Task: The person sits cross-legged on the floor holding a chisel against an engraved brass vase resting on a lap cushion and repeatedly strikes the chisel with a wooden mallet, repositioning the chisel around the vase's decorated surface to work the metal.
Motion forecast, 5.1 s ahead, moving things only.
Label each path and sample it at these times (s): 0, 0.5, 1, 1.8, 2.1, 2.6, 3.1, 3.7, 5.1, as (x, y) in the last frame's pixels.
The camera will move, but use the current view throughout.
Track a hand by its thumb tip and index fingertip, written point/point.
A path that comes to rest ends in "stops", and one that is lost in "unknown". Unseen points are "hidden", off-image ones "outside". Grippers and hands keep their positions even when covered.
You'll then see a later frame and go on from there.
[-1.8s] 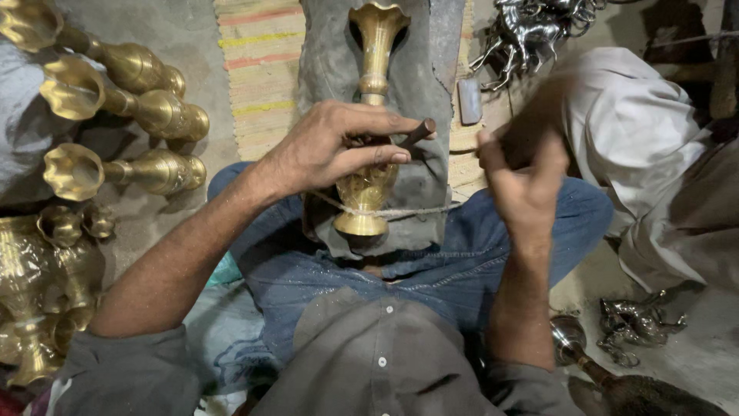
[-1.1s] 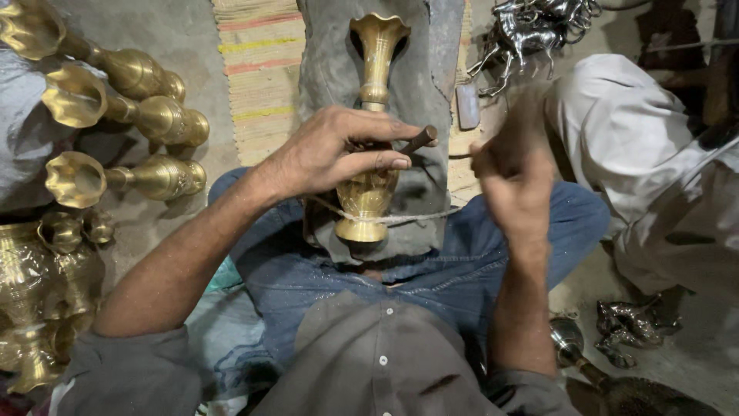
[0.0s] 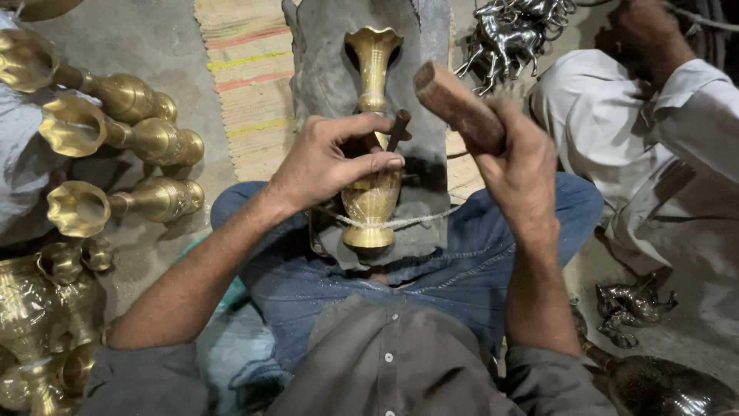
metal chisel: (394, 138) (397, 139) (398, 140) (399, 137) (398, 136) (399, 134) (398, 134) (397, 132) (303, 98)
wooden mallet: (462, 110) (481, 100) (486, 103) (502, 87) (452, 114) (461, 112) (486, 102) (451, 115) (438, 132)
left hand: (393, 162)/(394, 129) (392, 164)/(397, 133) (396, 163)/(400, 133) (398, 159)/(403, 130) (399, 158)/(406, 130) (397, 156)/(407, 129) (396, 154)/(406, 130) (399, 151)/(412, 127) (320, 103)/(323, 80)
right hand: (475, 138)/(487, 107) (487, 120)/(496, 105) (481, 125)/(492, 108) (471, 129)/(483, 118) (482, 135)/(481, 118) (469, 130)/(480, 114) (478, 130)/(490, 105) (472, 135)/(479, 118) (411, 168)/(428, 140)

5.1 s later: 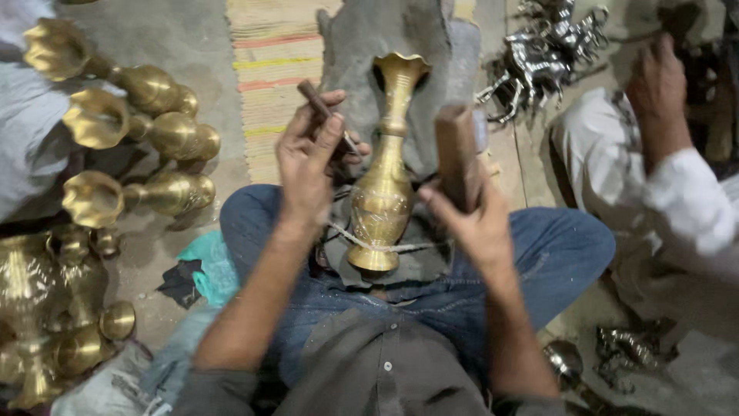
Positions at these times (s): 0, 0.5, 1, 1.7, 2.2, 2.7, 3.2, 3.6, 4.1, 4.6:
metal chisel: (327, 114) (376, 129) (402, 145) stops
wooden mallet: (458, 159) (435, 184) (465, 114) (455, 94) (502, 51) (492, 54) (485, 58) (471, 60) (490, 59) (504, 72)
left hand: (344, 121)/(349, 97) (396, 141)/(390, 112) (424, 163)/(410, 134) (419, 165)/(400, 140) (413, 166)/(396, 144) (414, 163)/(399, 136) stops
right hand: (427, 193)/(447, 165) (407, 214)/(415, 197) (463, 156)/(483, 121) (478, 120)/(491, 96) (476, 104)/(487, 68) (482, 113)/(492, 73) (469, 114)/(477, 77) (475, 113)/(484, 87) (471, 113)/(481, 97) (473, 114)/(480, 90)

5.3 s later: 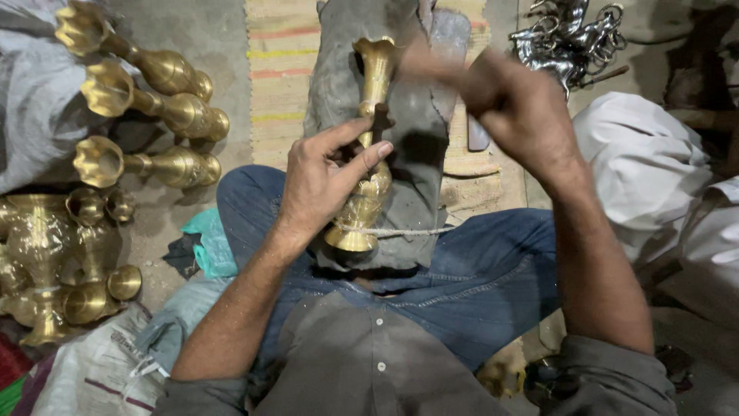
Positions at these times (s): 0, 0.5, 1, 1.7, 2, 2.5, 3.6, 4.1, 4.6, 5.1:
wooden mallet: (446, 72) (441, 98) (440, 98) (460, 87) (481, 66) (435, 111) (449, 100) (473, 32) (459, 46) (445, 61)
right hand: (467, 106)/(473, 84) (463, 119)/(462, 85) (461, 124)/(463, 94) (459, 132)/(467, 105) (461, 130)/(467, 102) (471, 136)/(467, 112) (461, 134)/(472, 108) (443, 83)/(449, 54) (445, 95)/(451, 75) (448, 95)/(455, 68)

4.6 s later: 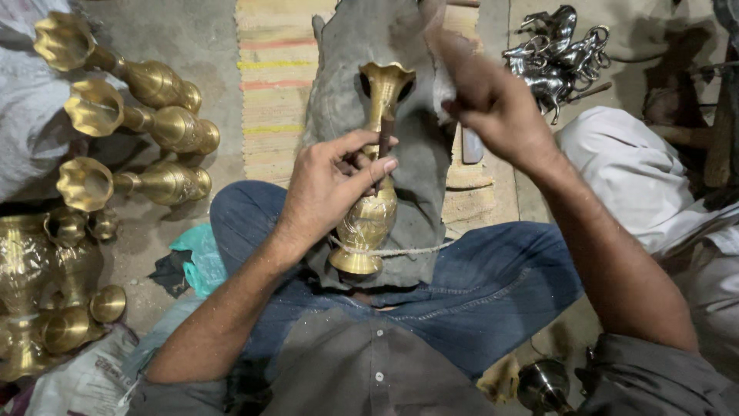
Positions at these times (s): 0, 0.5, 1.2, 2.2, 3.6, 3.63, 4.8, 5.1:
metal chisel: (385, 142) (383, 143) (385, 142) (374, 145) (376, 148) (376, 146) (321, 154) (345, 150)
wooden mallet: (462, 66) (447, 80) (432, 110) (452, 67) (427, 114) (428, 111) (396, 180) (410, 184)
left hand: (390, 165)/(388, 142) (390, 165)/(386, 146) (392, 166)/(394, 140) (380, 168)/(387, 141) (380, 169)/(390, 142) (380, 169)/(390, 142) (336, 168)/(331, 139) (358, 169)/(353, 135)
right hand: (447, 113)/(453, 93) (450, 113)/(457, 87) (453, 132)/(458, 109) (446, 104)/(457, 76) (448, 128)/(459, 109) (450, 128)/(459, 109) (372, 223)/(411, 181) (380, 221)/(408, 179)

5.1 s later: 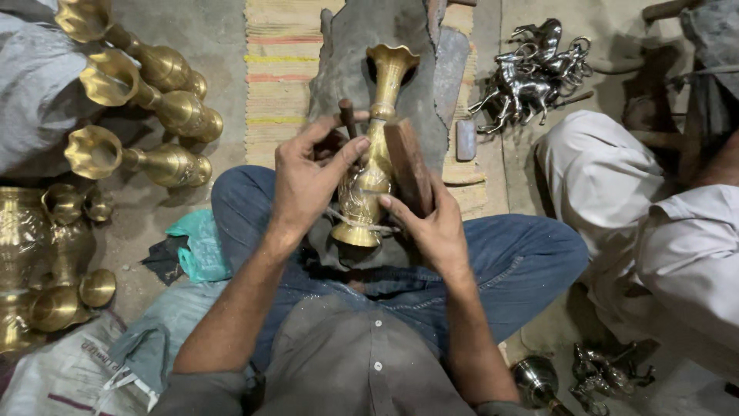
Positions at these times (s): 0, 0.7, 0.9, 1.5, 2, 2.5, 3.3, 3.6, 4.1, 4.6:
metal chisel: (351, 128) (398, 143) (400, 146) (402, 148) (400, 148) stops
wooden mallet: (410, 169) (449, 142) (458, 112) (476, 95) (450, 123) (453, 121) (444, 123) (447, 121) (469, 91) (438, 126)
left hand: (363, 146)/(359, 114) (400, 162)/(399, 132) (403, 166)/(401, 135) (403, 171)/(405, 139) (403, 169)/(395, 141) (402, 168)/(396, 141) stops
right hand: (380, 201)/(407, 166) (430, 173)/(449, 159) (453, 151)/(479, 119) (478, 149)/(490, 111) (472, 143)/(488, 126) (474, 144)/(482, 114) (465, 150)/(473, 122) (464, 146)/(473, 126) (461, 144)/(466, 116) (459, 152)/(464, 123)

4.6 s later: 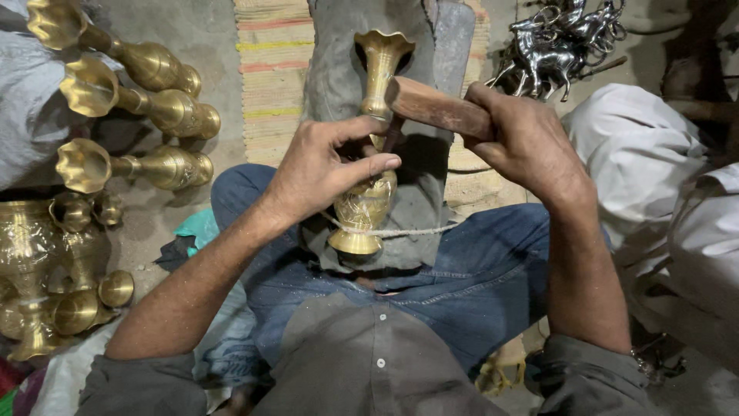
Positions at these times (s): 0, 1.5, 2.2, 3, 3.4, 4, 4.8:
wooden mallet: (442, 110) (455, 98) (460, 95) (472, 78) (471, 66) (450, 103) (494, 56)
right hand: (466, 139)/(472, 105) (462, 128)/(463, 94) (464, 125)/(470, 95) (464, 130)/(468, 102) (467, 130)/(466, 108) (460, 132)/(470, 112) (463, 108)/(479, 78)

